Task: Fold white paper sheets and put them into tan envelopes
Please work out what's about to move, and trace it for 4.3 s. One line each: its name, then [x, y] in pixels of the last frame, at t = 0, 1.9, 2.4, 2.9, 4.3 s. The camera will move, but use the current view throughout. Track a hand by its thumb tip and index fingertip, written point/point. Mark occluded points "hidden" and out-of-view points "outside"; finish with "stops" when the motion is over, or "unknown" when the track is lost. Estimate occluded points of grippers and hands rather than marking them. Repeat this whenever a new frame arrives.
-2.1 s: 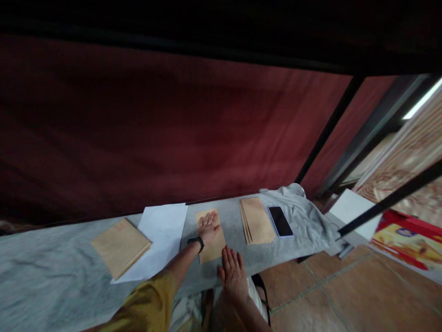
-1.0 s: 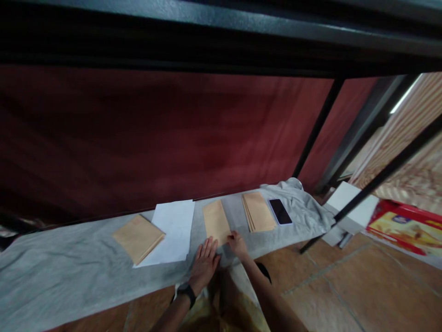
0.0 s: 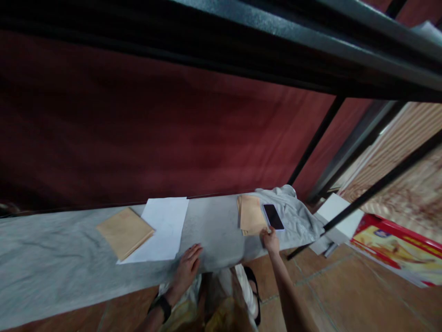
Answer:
white paper sheet: [162, 230] [192, 238] [209, 227] stops
left hand: [195, 259]/[202, 250] [211, 255]/[215, 253] [193, 262]/[201, 252] [203, 261]/[206, 255] [207, 238]/[205, 225]

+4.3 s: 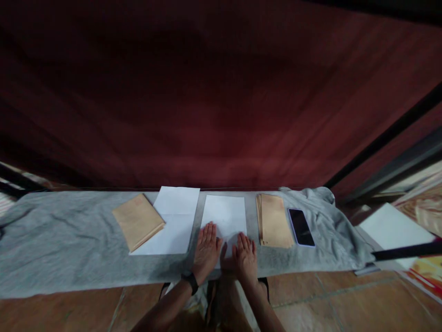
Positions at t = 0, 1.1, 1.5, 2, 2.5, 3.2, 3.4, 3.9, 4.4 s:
white paper sheet: [224, 228] [224, 228] [224, 228] [224, 228] [223, 232] [221, 241] [223, 234] stops
left hand: [220, 240]/[218, 224] [212, 214]/[209, 203] [217, 241]/[217, 227] [205, 265]/[210, 251] [199, 267]/[211, 258] [197, 258]/[201, 246] [199, 248]/[199, 235] [198, 249]/[202, 234] [217, 248]/[220, 232]
right hand: [235, 246]/[236, 234] [237, 210]/[242, 202] [233, 235]/[235, 223] [244, 259]/[248, 244] [249, 265]/[247, 249] [247, 256]/[243, 252] [247, 245]/[244, 246] [247, 246]/[247, 238] [219, 239]/[218, 228]

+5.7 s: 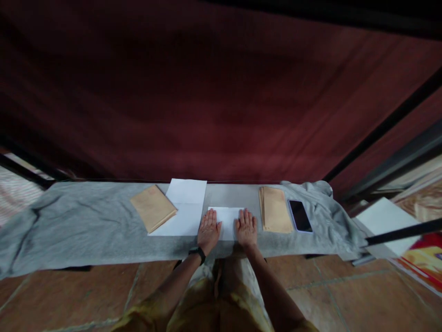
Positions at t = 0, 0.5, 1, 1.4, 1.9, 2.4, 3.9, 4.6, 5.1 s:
left hand: [219, 224]/[215, 212] [218, 225]/[215, 213] [219, 224]/[215, 212] [230, 225]/[228, 213] [228, 217]/[225, 207] [219, 230]/[214, 218] unknown
right hand: [238, 221]/[241, 211] [223, 224]/[225, 214] [238, 226]/[242, 215] [240, 228]/[245, 217] [241, 227]/[245, 217] [241, 228]/[246, 217] [239, 237]/[243, 225] [244, 221]/[237, 216] [236, 239]/[235, 243]

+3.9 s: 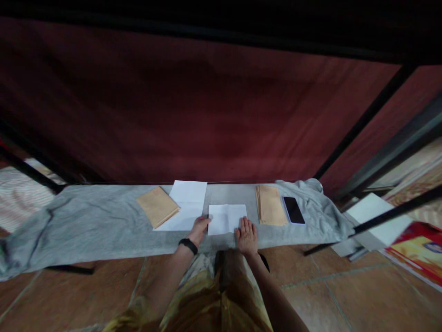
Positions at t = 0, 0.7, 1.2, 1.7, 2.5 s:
white paper sheet: hidden [229, 211] [227, 221] [224, 219] [224, 219]
right hand: [238, 230]/[241, 219] [241, 211]/[235, 209] [235, 229]/[234, 234] [233, 226]/[231, 218] [236, 227]/[240, 217]

